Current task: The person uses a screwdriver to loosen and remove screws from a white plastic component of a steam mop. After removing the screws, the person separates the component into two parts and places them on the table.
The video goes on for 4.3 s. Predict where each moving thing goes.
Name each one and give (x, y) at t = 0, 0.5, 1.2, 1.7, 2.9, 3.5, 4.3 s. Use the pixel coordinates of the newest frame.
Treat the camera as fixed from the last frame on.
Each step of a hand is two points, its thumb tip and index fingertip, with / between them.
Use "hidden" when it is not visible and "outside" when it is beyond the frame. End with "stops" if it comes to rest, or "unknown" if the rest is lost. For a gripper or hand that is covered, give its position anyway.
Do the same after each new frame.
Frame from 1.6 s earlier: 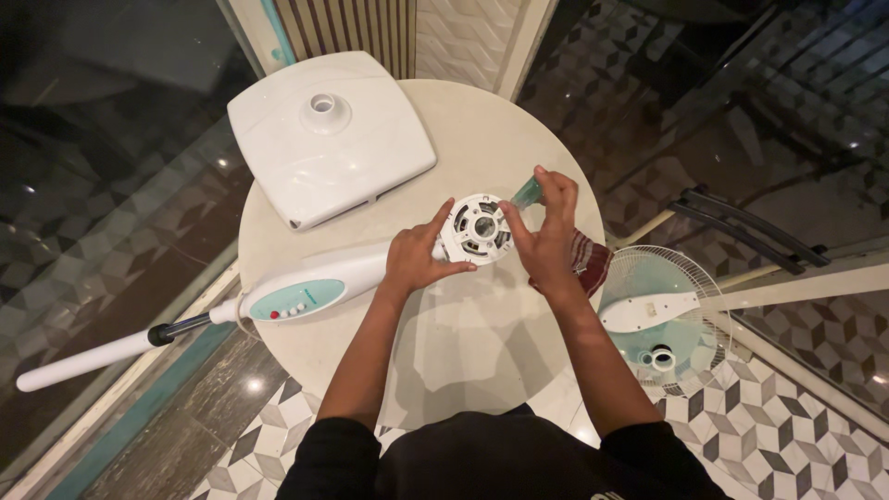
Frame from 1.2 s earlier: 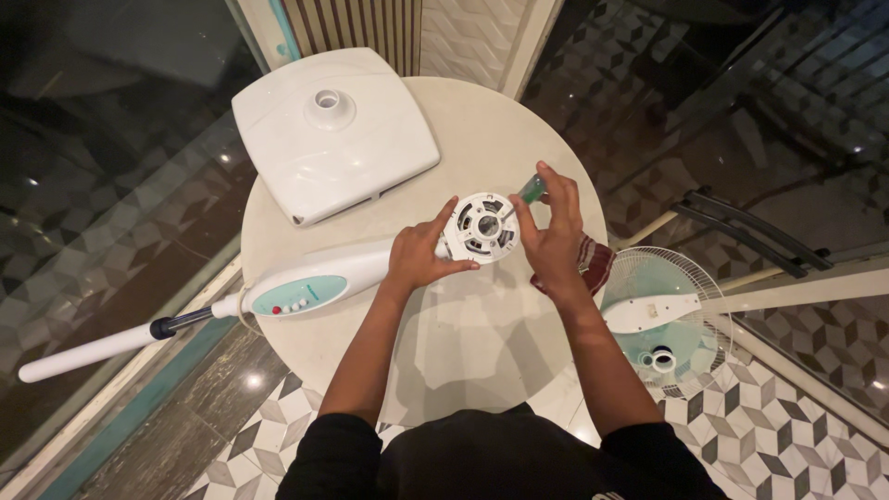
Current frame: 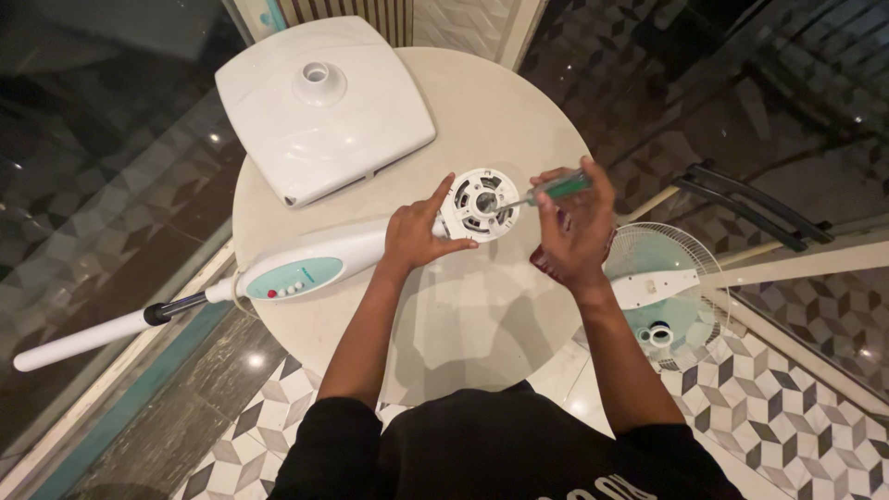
green-handled screwdriver: (550, 190) (531, 207) (520, 203) (516, 199) (513, 197) (526, 189) (501, 202)
right hand: (541, 200)/(583, 162) (519, 213)/(549, 179) (509, 210)/(527, 172) (501, 204)/(512, 181) (535, 183)/(515, 192) (516, 182)/(513, 177) (519, 183)/(510, 216)

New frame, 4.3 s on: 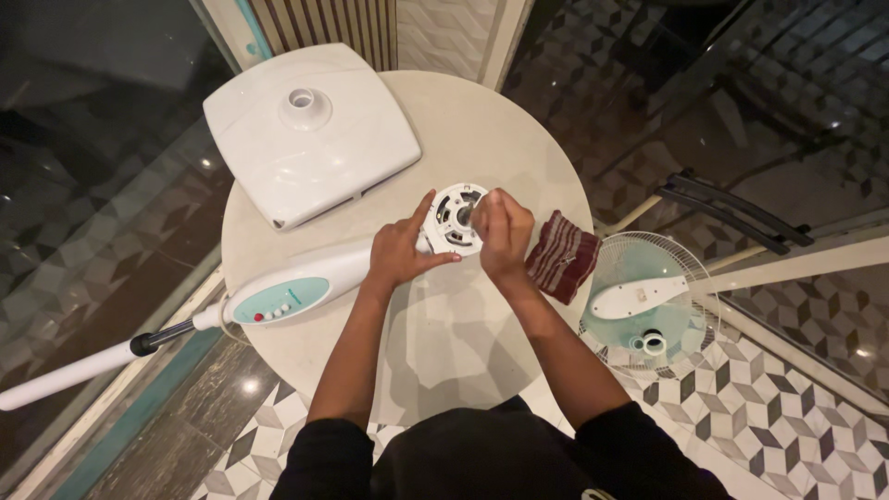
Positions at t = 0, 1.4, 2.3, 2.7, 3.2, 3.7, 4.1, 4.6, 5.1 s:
green-handled screwdriver: (479, 212) (502, 197) (499, 226) (494, 198) (493, 213) (487, 203) (491, 200) (501, 211) (491, 213)
left hand: (461, 262)/(431, 189) (405, 262)/(393, 236) stops
right hand: (495, 193)/(488, 225) (493, 174)/(502, 186) (513, 196)/(511, 216) (481, 193)/(494, 185) (504, 187)/(493, 203) (493, 178)/(492, 178) (481, 186)/(485, 189) (508, 175)/(515, 205) (515, 168)/(503, 191)

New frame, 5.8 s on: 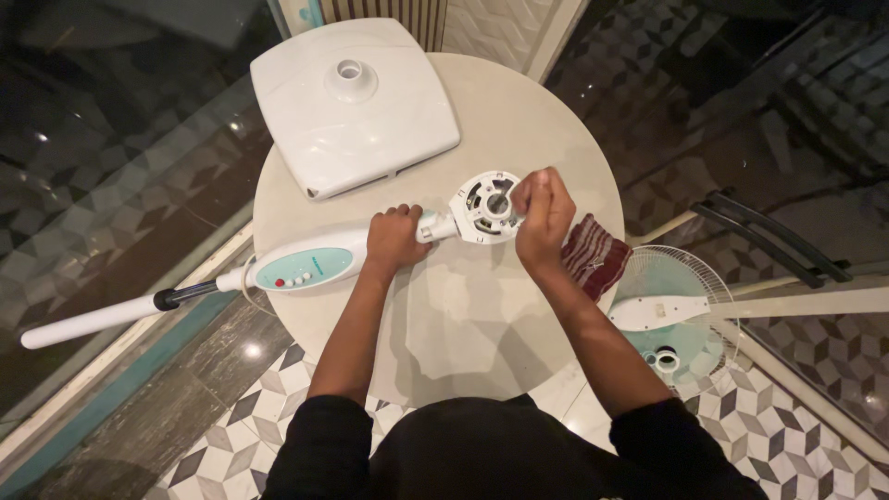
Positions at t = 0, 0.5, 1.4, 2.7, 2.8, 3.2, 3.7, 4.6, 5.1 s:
green-handled screwdriver: (517, 211) (520, 202) (510, 198) (524, 189) (534, 195) (526, 190) (525, 192) (519, 206) (518, 209)
right hand: (542, 175)/(529, 200) (541, 178)/(532, 181) (511, 165)/(513, 196) (501, 179)/(517, 175) (511, 180)/(523, 182) (526, 177)/(526, 178) (533, 158)/(526, 172) (517, 181)/(512, 206) (539, 170)/(529, 196)

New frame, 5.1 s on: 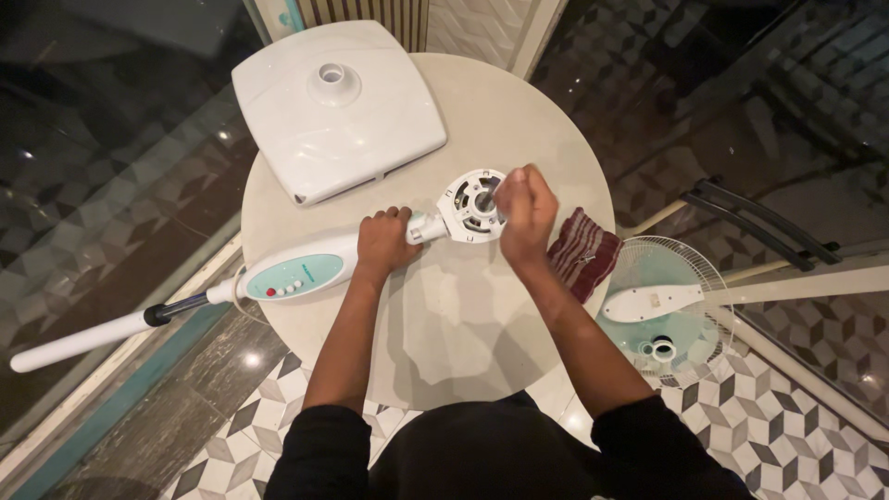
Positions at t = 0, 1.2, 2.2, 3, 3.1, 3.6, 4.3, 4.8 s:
green-handled screwdriver: (501, 211) (508, 196) (501, 191) (503, 194) (502, 195) (511, 172) (507, 174) (517, 169)
right hand: (520, 171)/(511, 198) (494, 191)/(518, 179) (506, 147)/(499, 165) (520, 157)/(512, 168) (523, 158)/(509, 173) (495, 156)/(507, 155) (488, 170)/(508, 158) (498, 178)/(518, 159)

